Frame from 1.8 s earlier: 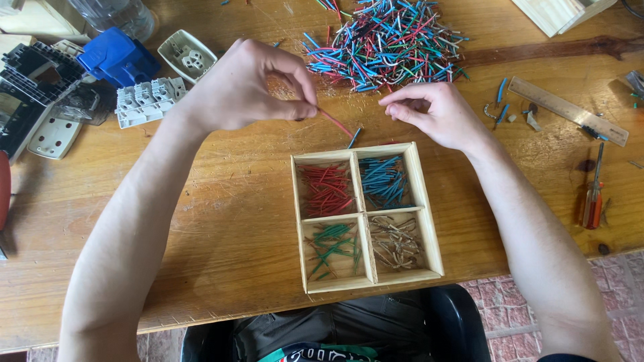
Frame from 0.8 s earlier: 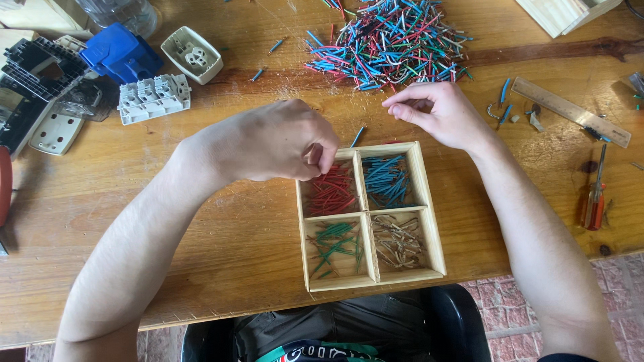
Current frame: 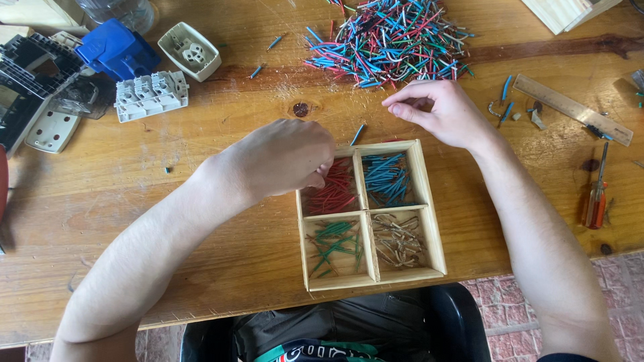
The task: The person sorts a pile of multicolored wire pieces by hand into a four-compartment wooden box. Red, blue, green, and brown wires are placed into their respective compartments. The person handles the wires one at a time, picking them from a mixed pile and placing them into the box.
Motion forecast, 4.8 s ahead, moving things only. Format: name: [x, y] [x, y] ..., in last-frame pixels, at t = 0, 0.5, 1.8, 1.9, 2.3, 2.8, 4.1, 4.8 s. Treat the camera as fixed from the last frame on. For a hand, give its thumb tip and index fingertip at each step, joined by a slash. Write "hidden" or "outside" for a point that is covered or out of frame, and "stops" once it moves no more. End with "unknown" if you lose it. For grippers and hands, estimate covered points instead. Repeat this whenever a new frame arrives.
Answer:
red wire piece: hidden hidden hidden hidden [327, 90] [334, 160] hidden hidden
red wire piece: hidden hidden hidden hidden hidden hidden [301, 85] [335, 160]
left hand: [316, 180]/[318, 172] [325, 166]/[322, 160] [335, 112]/[333, 99] [340, 119]/[338, 102] [315, 109]/[325, 92] [324, 158]/[330, 160] [305, 93]/[300, 79] [325, 155]/[332, 152]

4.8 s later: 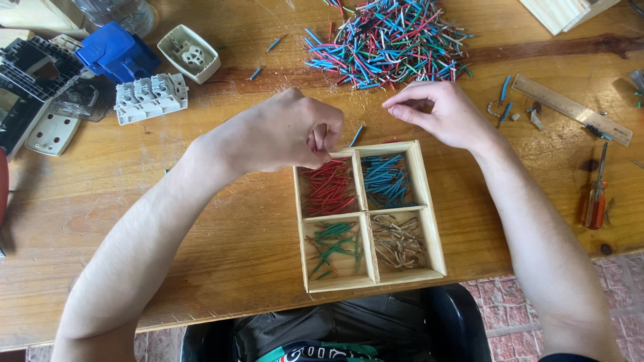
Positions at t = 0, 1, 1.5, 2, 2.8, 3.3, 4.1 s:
red wire piece: hidden hidden hidden [315, 60] [341, 183] hidden hidden
left hand: [325, 156]/[332, 152] [358, 127]/[361, 83] [328, 86]/[329, 83] [311, 61]/[313, 45] [345, 177]/[360, 176] [337, 128]/[334, 127] [309, 88]/[306, 93]

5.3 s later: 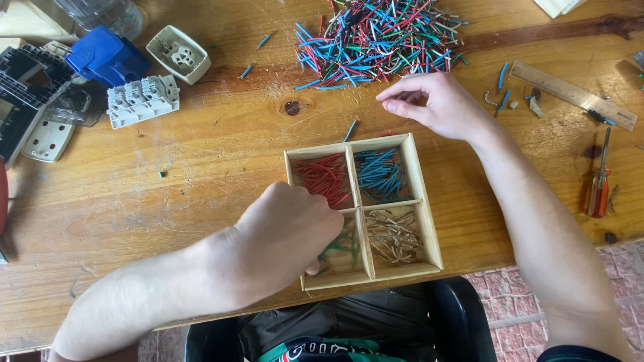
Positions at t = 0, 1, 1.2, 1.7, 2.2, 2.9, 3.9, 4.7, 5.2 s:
blue wire piece: [332, 86] [332, 86] [331, 87] [329, 88] [328, 89] [387, 196] hidden hidden hidden
red wire piece: hidden hidden hidden hidden hidden [316, 92] [300, 96] [321, 185] hidden
left hand: [309, 268]/[296, 250] [302, 97]/[308, 67] [339, 123]/[347, 89] [337, 98]/[345, 90] [314, 92]/[308, 93] [382, 184]/[378, 177] [295, 97]/[299, 99] [318, 175]/[317, 175] [315, 105]/[300, 101]

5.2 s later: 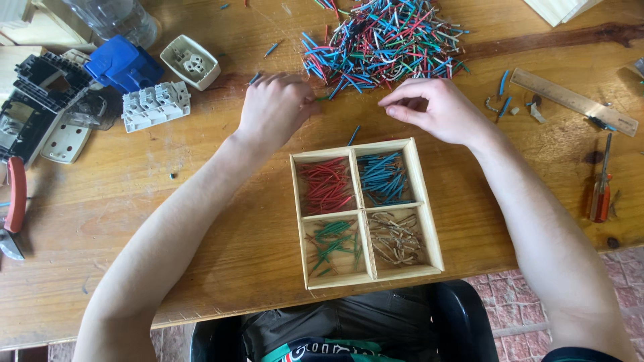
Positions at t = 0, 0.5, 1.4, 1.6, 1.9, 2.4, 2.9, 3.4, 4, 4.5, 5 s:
blue wire piece: [336, 89] [336, 89] [336, 89] [336, 89] [336, 89] [356, 133] [379, 184] [386, 198] stops
left hand: [319, 110]/[305, 106] [334, 147]/[337, 142] [328, 142]/[331, 153] [323, 107]/[317, 60] [330, 108]/[327, 96] [305, 88]/[307, 84] [367, 186]/[365, 180] [374, 192]/[366, 191] [379, 214]/[358, 205] [375, 221]/[354, 200] [318, 87]/[313, 102]
right hand: [388, 112]/[380, 106] [387, 114]/[380, 108] [386, 112]/[379, 107] [388, 111]/[380, 106] [387, 112]/[379, 107] [386, 113]/[379, 107] [386, 112]/[382, 107] [388, 110]/[383, 105] [401, 92]/[380, 80] [373, 107]/[360, 86] [374, 96]/[364, 92]

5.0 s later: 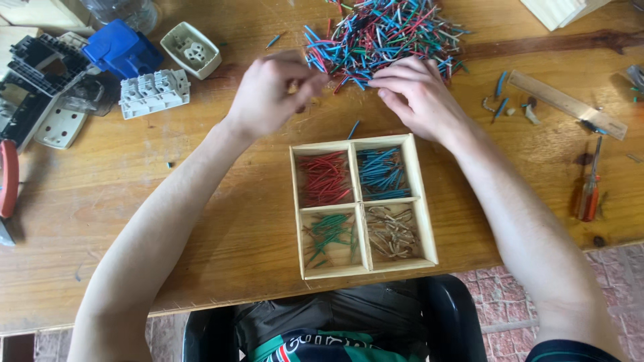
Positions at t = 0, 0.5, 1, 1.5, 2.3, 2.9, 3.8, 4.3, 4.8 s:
blue wire piece: [360, 83] [379, 133] hidden hidden hidden hidden hidden hidden hidden
blue wire piece: hidden hidden hidden hidden hidden hidden [361, 83] [354, 95] [364, 89]
left hand: [326, 78]/[319, 94] [310, 101]/[301, 106] [308, 101]/[300, 102] [312, 103]/[300, 105] [313, 103]/[302, 105] [311, 105]/[300, 104] stops
right hand: [379, 91]/[369, 86] [395, 147]/[390, 141] [389, 103]/[384, 107] [367, 185]/[378, 184] [371, 168]/[384, 172] [389, 89]/[366, 86] [385, 92]/[374, 93] [359, 110]/[362, 98] [378, 91]/[379, 90]

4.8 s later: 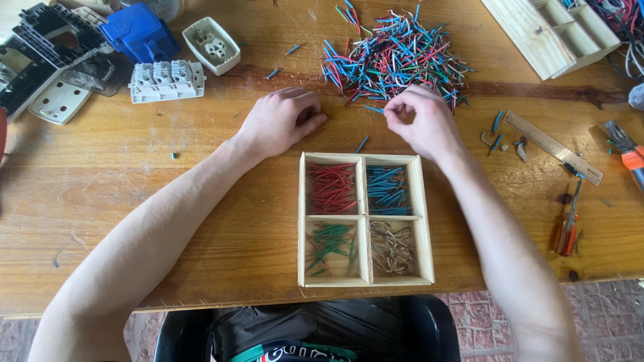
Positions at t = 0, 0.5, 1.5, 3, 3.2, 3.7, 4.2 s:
blue wire piece: hidden [389, 115] [396, 158] hidden hidden hidden hidden
left hand: [321, 121]/[313, 115] [320, 120]/[314, 115] [320, 119]/[314, 115] [323, 124]/[315, 116] [322, 122]/[314, 116] [340, 143]/[350, 112] [330, 115]/[334, 101]
right hand: [387, 113]/[388, 112] [403, 164]/[407, 165] [409, 163]/[412, 162] [359, 178]/[361, 180] [367, 164]/[368, 168] [401, 127]/[399, 126] [413, 120]/[411, 119]

